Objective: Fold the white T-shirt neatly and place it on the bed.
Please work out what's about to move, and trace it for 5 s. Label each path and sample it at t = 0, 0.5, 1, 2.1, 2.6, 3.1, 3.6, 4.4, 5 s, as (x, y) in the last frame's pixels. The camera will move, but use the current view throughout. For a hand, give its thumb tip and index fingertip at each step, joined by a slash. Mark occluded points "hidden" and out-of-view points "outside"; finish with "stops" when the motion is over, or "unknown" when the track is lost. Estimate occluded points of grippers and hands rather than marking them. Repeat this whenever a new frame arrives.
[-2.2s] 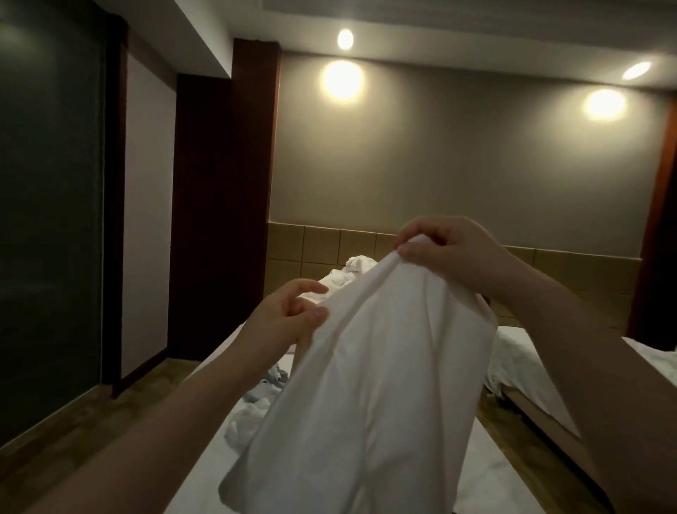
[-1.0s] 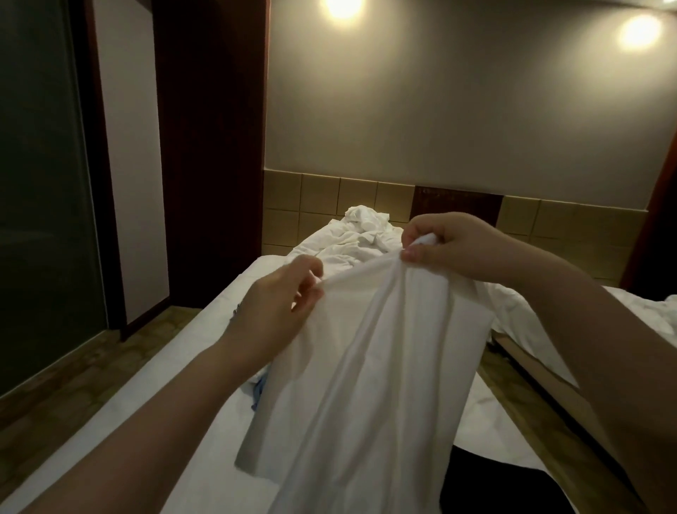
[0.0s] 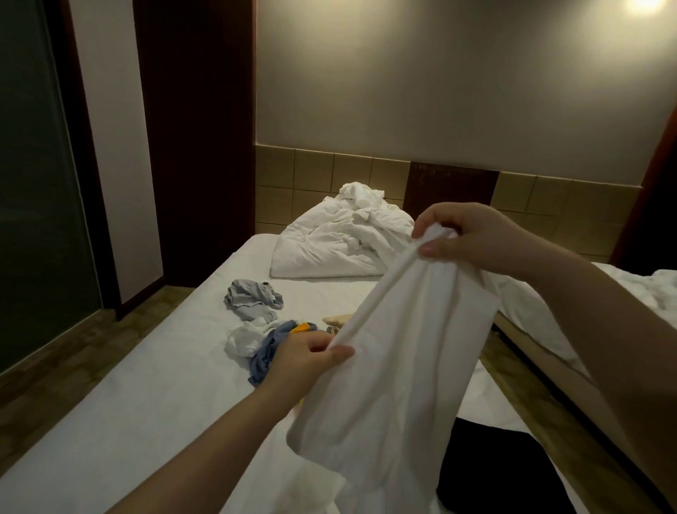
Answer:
white T-shirt: (397, 376) (371, 366) (358, 355) (331, 366) (335, 256) (330, 252) (355, 270) (370, 289) (351, 293)
left hand: (355, 348)/(342, 361) (322, 281)/(303, 279) (290, 241)/(304, 242) (272, 237)/(287, 255) (251, 101)/(261, 130) (272, 98)/(274, 95) (272, 121)/(268, 111) (284, 168)/(285, 175) (277, 95)/(281, 110)
right hand: (413, 247)/(409, 236) (454, 233)/(459, 247) (450, 260)/(439, 231) (397, 314)/(401, 301) (380, 113)/(389, 122) (405, 108)/(415, 108) (419, 107)/(429, 107) (436, 139)/(436, 145) (470, 183)/(488, 180)

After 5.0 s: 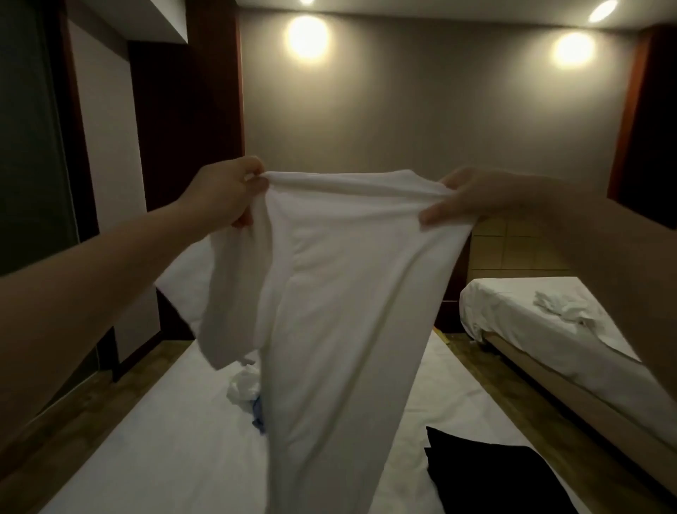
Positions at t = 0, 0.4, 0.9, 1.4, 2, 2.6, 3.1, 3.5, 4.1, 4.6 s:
white T-shirt: (336, 318) (323, 329) (340, 336) (351, 331) (348, 258) (336, 462) outside outside outside outside
left hand: (266, 172)/(270, 181) (263, 176)/(264, 187) (255, 203)/(259, 207) (293, 216)/(293, 218) (294, 213)/(293, 217) outside outside outside (288, 452)/(286, 453) (306, 442)/(289, 422)
right hand: (415, 222)/(427, 219) (427, 246)/(429, 240) (417, 232)/(420, 233) (390, 211)/(389, 215) (398, 206)/(393, 210) outside outside outside (368, 453)/(365, 455) (335, 434)/(341, 426)

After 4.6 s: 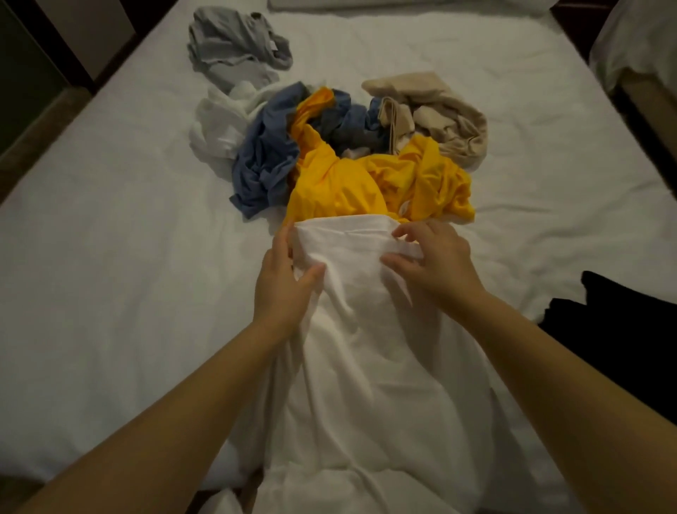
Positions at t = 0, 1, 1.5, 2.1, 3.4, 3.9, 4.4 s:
white T-shirt: (376, 371) (379, 363) (387, 370) (382, 374) (385, 365) (391, 371) (389, 372)
left hand: (321, 256)/(289, 215) (330, 215)/(334, 207) (310, 231)/(318, 235) (316, 243)/(325, 240) (330, 224)/(326, 226) (323, 236)/(329, 232) (321, 240)/(313, 240)
right hand: (379, 250)/(391, 232) (346, 266)/(344, 245) (438, 261)/(430, 234) (417, 283)/(428, 281) (478, 265)/(486, 270) (466, 250)/(477, 256) (480, 282)/(485, 275)

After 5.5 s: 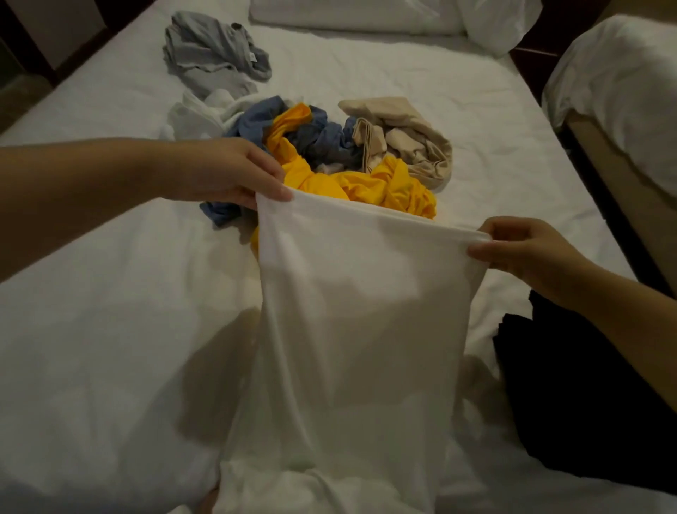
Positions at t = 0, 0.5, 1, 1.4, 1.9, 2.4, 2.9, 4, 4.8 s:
white T-shirt: (354, 360) (352, 363) (335, 387) (339, 386) (340, 382) (328, 399) (348, 380) (364, 344) (355, 384)
left hand: (305, 210)/(282, 204) (276, 209)/(263, 200) (269, 221)/(259, 216) (268, 222)/(261, 217) (267, 221)/(261, 216) (283, 222)/(284, 220) (266, 212)/(259, 203) (297, 182)/(278, 168) (275, 314)/(268, 330)
right hand: (462, 248)/(470, 255) (449, 274)/(462, 249) (393, 329)/(396, 319) (446, 336)/(413, 330) (489, 359)/(491, 346) (441, 452)/(422, 448) (463, 308)/(468, 271) (421, 225)/(436, 224) (430, 277)/(426, 284)

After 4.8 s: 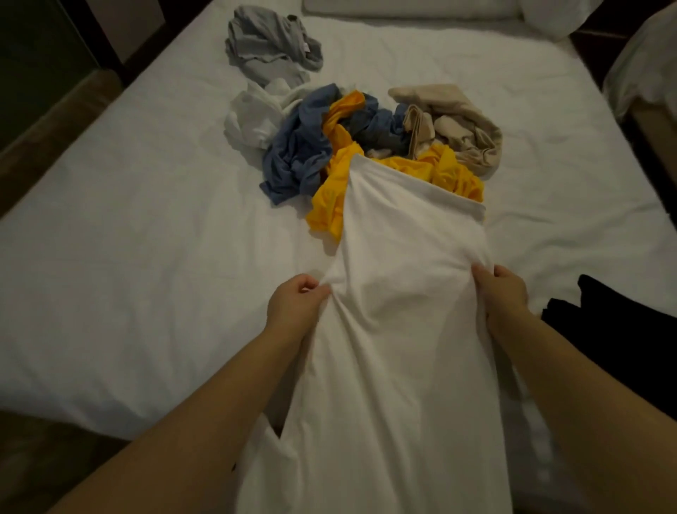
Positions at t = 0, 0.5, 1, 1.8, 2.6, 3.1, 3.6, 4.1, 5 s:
white T-shirt: (397, 355) (392, 385) (370, 472) outside outside outside outside outside outside
left hand: (327, 286)/(321, 298) (328, 300)/(312, 292) (276, 409)/(275, 402) outside outside/(219, 504) outside outside outside outside
right hand: (474, 262)/(469, 269) (476, 295)/(485, 291) outside/(421, 504) outside outside outside outside outside unknown

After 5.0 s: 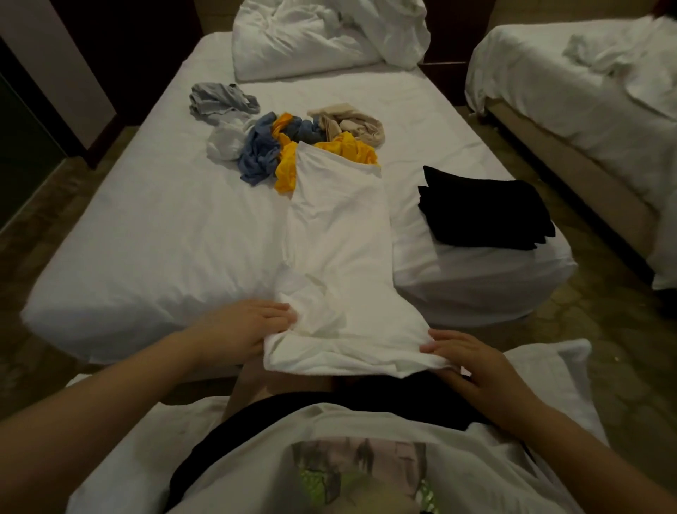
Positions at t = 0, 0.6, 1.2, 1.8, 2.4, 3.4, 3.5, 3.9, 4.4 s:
white T-shirt: (344, 276) (347, 264) (343, 196) (340, 228) (339, 225) (346, 280) (346, 280) (343, 252) (339, 245)
left hand: (280, 342)/(295, 330) (284, 321)/(308, 320) (310, 153)/(319, 174) (306, 197)/(302, 192) (306, 258)/(301, 267) (286, 341)/(292, 326) (288, 344)/(295, 322) (280, 258)/(282, 257) (289, 212)/(291, 220)
right hand: (431, 362)/(413, 352) (432, 323)/(427, 318) (394, 142)/(391, 142) (374, 175)/(382, 174) (381, 269)/(394, 257) (413, 323)/(413, 304) (414, 335)/(411, 306) (404, 257)/(408, 255) (378, 212)/(383, 221)

